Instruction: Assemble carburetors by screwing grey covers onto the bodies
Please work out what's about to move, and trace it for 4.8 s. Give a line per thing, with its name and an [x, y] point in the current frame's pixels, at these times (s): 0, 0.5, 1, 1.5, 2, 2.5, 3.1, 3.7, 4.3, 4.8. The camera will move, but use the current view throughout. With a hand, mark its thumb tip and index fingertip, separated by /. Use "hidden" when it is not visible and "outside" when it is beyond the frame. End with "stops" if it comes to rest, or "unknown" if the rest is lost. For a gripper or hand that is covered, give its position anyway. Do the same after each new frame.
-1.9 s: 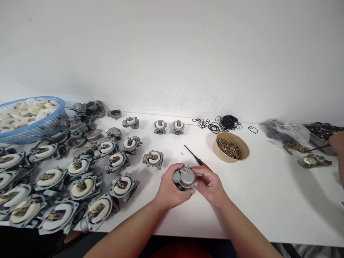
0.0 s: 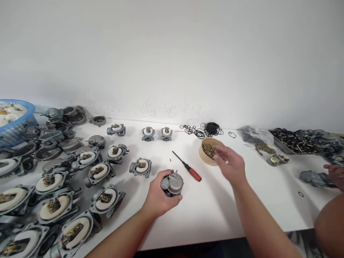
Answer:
small brass screw: hidden hidden hidden hidden hidden hidden [188, 189] [180, 196] stops
right hand: [213, 155]/[210, 148] [205, 153]/[207, 150] [205, 153]/[207, 150] [208, 149]/[209, 147] [207, 149]/[210, 148] [213, 146]/[210, 147] [192, 187]/[190, 192] [185, 196]/[180, 199] [184, 194]/[183, 200] [185, 195]/[181, 202]

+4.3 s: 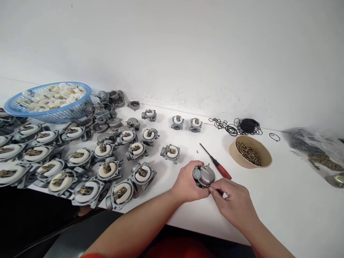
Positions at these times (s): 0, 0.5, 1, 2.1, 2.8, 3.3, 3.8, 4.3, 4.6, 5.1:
right hand: [215, 187]/[213, 193] [216, 189]/[211, 194] [214, 190]/[207, 190] [210, 198]/[209, 185] [240, 175]/[242, 167] [241, 147]/[237, 143] [250, 155]/[246, 155] [242, 151]/[244, 149] [251, 147]/[247, 146] [243, 177]/[236, 174]

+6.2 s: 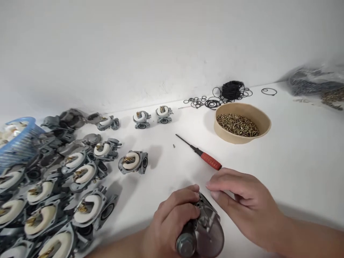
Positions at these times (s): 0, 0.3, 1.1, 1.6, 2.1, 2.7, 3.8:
carburetor with grey cover: [202, 231] [201, 221] [194, 212] [193, 205] [193, 207] [192, 212] [197, 217]
small brass screw: [207, 186] [204, 190] hidden hidden hidden [197, 186] [193, 190]
left hand: outside/[201, 212] [197, 225]/[196, 211] [187, 224]/[185, 204] [190, 233]/[181, 202] unknown
right hand: [213, 189]/[206, 193] [214, 198]/[204, 199] [199, 190]/[196, 200] [198, 189]/[203, 198] [198, 188]/[203, 197] [197, 187]/[200, 197] [207, 197]/[191, 189]

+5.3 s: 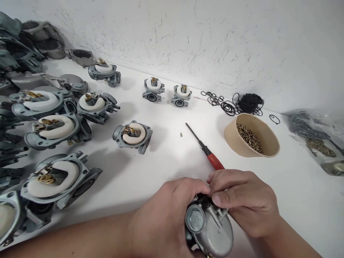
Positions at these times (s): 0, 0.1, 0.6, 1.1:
carburetor with grey cover: [210, 226] [208, 225] [203, 216] [200, 211]
small brass screw: [210, 256] [209, 254] [211, 248] [207, 240]
left hand: outside/[209, 196] [206, 257]/[208, 194] [199, 239]/[208, 189] [197, 234]/[205, 190]
right hand: [216, 197]/[210, 200] [216, 196]/[209, 200] [216, 191]/[207, 195] [217, 189]/[205, 191]

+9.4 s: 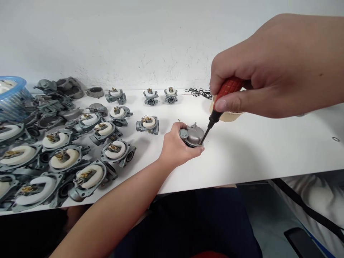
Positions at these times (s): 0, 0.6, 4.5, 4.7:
carburetor with grey cover: [192, 135] [192, 136] [197, 141] [197, 141]
left hand: [202, 147]/[186, 129] [202, 147]/[186, 130] [201, 154]/[191, 134] [201, 154]/[192, 135]

